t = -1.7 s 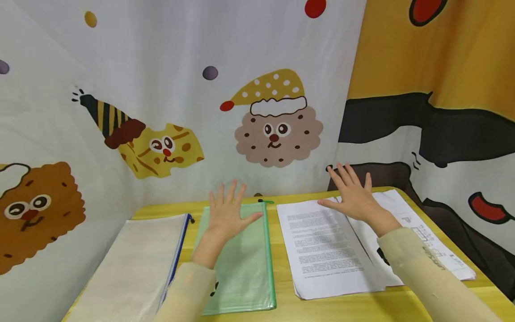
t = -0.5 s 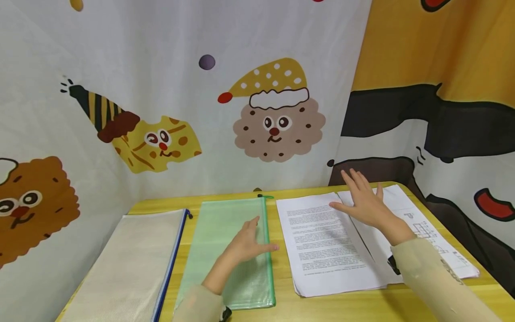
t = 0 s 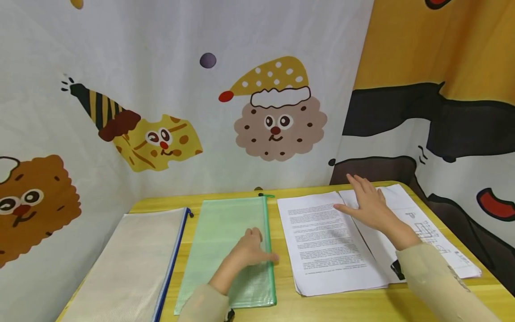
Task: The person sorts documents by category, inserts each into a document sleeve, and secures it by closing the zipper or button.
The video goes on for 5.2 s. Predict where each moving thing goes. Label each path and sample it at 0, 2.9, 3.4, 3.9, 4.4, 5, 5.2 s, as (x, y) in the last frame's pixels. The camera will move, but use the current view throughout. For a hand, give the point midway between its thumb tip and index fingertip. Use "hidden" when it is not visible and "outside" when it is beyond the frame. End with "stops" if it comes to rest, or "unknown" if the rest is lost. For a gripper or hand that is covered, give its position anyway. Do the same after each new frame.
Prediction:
white sheets with technical drawing: (410, 227) hidden (413, 223) (431, 197) (395, 219) (363, 238) (356, 241)
left hand: (272, 250) (256, 254) stops

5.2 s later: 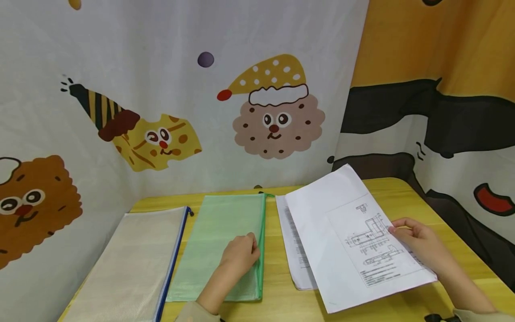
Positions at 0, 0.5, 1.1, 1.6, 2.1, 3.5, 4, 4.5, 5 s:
white sheets with technical drawing: (354, 238) (342, 248) (328, 248) (322, 243) (311, 234) (293, 234) (284, 236) (273, 238) (259, 241)
right hand: (392, 227) (375, 233) (359, 232) (351, 229) (342, 226) (326, 227) (316, 230) (304, 233) (291, 235)

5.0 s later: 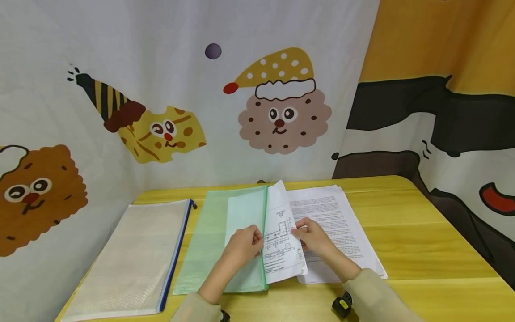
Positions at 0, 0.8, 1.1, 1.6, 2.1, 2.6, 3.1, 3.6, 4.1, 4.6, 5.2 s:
white sheets with technical drawing: (262, 235) (245, 238) (241, 238) (233, 239) stops
right hand: (294, 231) (278, 238) (273, 240) (266, 245) (267, 243) (266, 245) (264, 251) (262, 252) (264, 244) (276, 218) (285, 181)

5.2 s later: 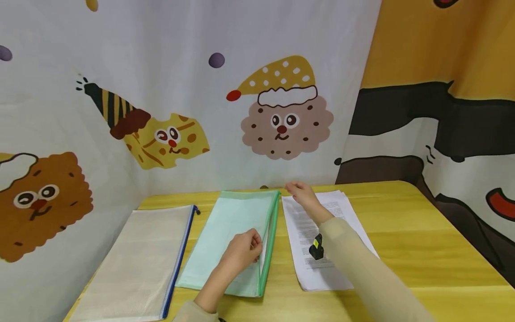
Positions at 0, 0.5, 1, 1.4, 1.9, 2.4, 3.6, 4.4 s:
left hand: (262, 247) (261, 248) (260, 246) (260, 248) (262, 253) (274, 222) (286, 210) (286, 209)
right hand: (288, 186) (282, 182) (280, 186) (279, 187) (280, 189) (280, 189) (277, 193) (276, 193)

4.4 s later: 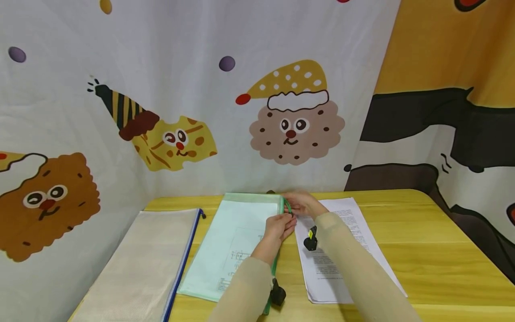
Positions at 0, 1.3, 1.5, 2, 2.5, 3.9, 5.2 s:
left hand: (294, 215) (293, 219) (292, 221) (289, 227) (284, 240) (277, 273) (271, 298)

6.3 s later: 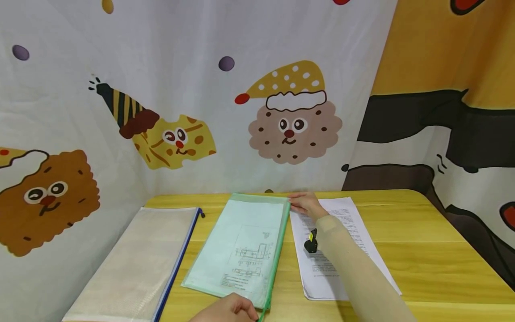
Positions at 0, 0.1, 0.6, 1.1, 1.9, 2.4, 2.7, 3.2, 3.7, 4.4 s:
left hand: outside outside outside outside (224, 273) (181, 234) (172, 236) (174, 252) (177, 259) (175, 262)
right hand: (291, 199) (291, 199) (292, 199) (292, 200) (296, 200) (303, 199) (311, 201) (321, 203) (329, 203) (354, 211)

